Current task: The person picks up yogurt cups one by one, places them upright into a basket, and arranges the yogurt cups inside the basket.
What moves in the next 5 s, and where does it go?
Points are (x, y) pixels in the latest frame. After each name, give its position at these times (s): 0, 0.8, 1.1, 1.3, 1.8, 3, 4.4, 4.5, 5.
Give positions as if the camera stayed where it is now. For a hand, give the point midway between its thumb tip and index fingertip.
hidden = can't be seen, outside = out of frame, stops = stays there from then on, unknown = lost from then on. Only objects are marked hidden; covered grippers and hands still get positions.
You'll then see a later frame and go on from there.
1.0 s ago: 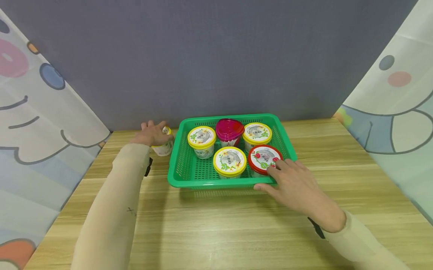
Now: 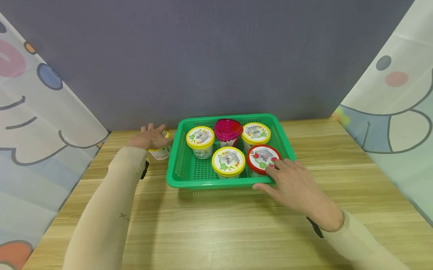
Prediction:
white yogurt cup with yellow lid: (160, 146) (158, 148) (156, 147) (157, 146) (156, 142) (163, 131) (186, 136) (188, 138) (194, 145)
left hand: (167, 133) (163, 136) (161, 135) (161, 134) (159, 130) (167, 123) (192, 131) (194, 132) (201, 140)

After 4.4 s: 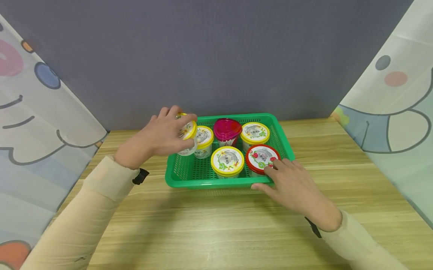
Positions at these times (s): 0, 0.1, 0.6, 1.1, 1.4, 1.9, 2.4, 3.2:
white yogurt cup with yellow lid: (185, 136) (187, 137) (193, 145) (196, 153) (197, 157) (197, 162) (198, 163) (200, 165)
left hand: (191, 130) (192, 132) (200, 140) (204, 147) (205, 152) (206, 158) (208, 162) (209, 164)

